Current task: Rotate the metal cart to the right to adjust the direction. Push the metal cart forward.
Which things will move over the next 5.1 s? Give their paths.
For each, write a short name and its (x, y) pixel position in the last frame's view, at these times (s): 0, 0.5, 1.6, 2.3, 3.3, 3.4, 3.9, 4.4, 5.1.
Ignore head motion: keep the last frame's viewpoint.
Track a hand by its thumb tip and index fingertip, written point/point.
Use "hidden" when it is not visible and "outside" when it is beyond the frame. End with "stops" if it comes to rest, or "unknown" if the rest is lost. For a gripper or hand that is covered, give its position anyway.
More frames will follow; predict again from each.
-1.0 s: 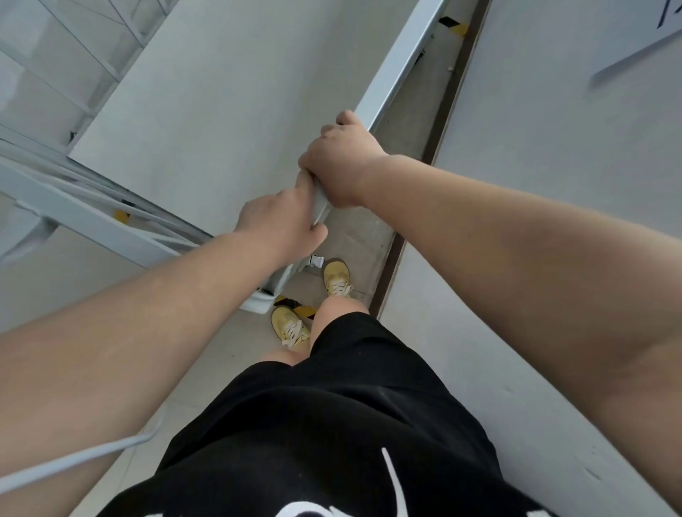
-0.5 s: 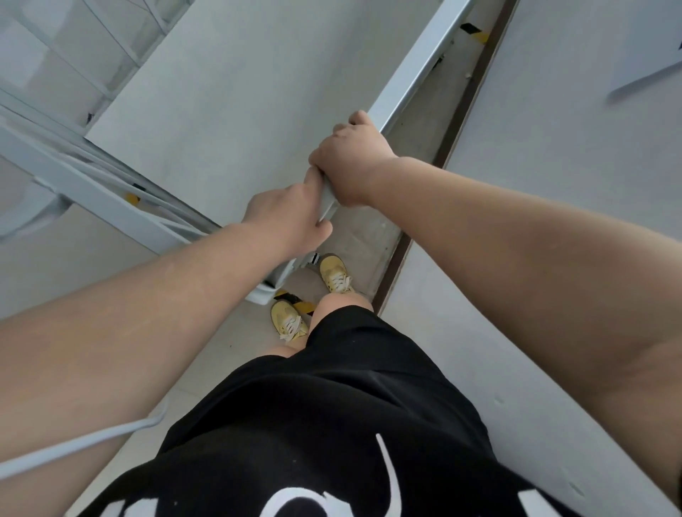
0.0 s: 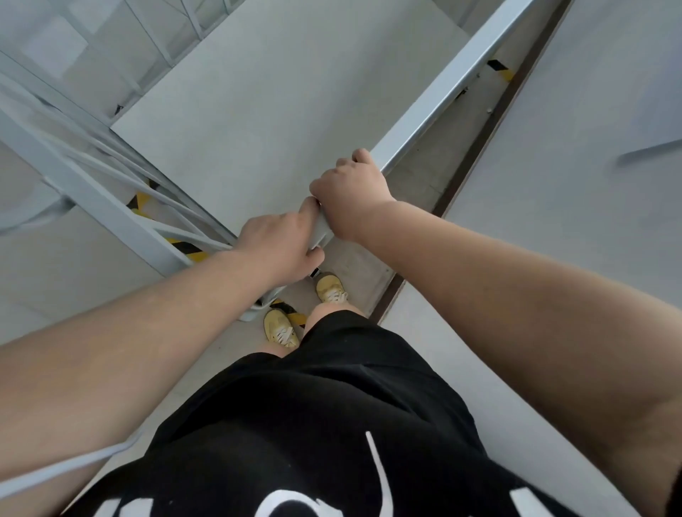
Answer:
white metal cage cart: (293, 91) (288, 88) (254, 137) (160, 156) outside outside outside outside outside
left hand: (314, 236)/(307, 203) (315, 231)/(305, 204) (294, 258)/(282, 224) (99, 264)/(123, 204) outside outside outside outside outside
right hand: (338, 199)/(325, 205) (335, 197)/(322, 204) (338, 185)/(328, 168) (100, 236)/(127, 214) outside outside outside outside outside

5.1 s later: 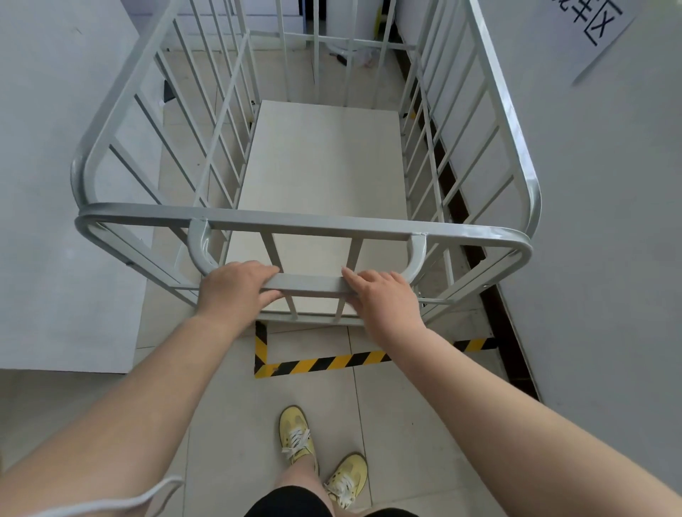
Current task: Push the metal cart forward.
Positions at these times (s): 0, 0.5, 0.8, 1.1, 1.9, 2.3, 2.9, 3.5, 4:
white metal cage cart: (325, 183) (322, 180) (320, 163) (326, 151) (422, 165) (448, 178) (432, 203) (425, 213) (431, 257)
left hand: (286, 283)/(280, 263) (286, 286)/(280, 271) (278, 294)/(275, 289) (275, 294)/(281, 294) (395, 312)/(395, 307) (421, 318)/(419, 313) (413, 321)/(400, 315) (406, 323)/(396, 311) (367, 356)/(368, 323)
right hand: (341, 290)/(340, 261) (335, 296)/(348, 286) (339, 308)/(356, 300) (359, 296)/(361, 294) (477, 302)/(474, 294) (496, 311)/(489, 303) (484, 315)/(487, 309) (484, 321)/(485, 309) (511, 340)/(490, 301)

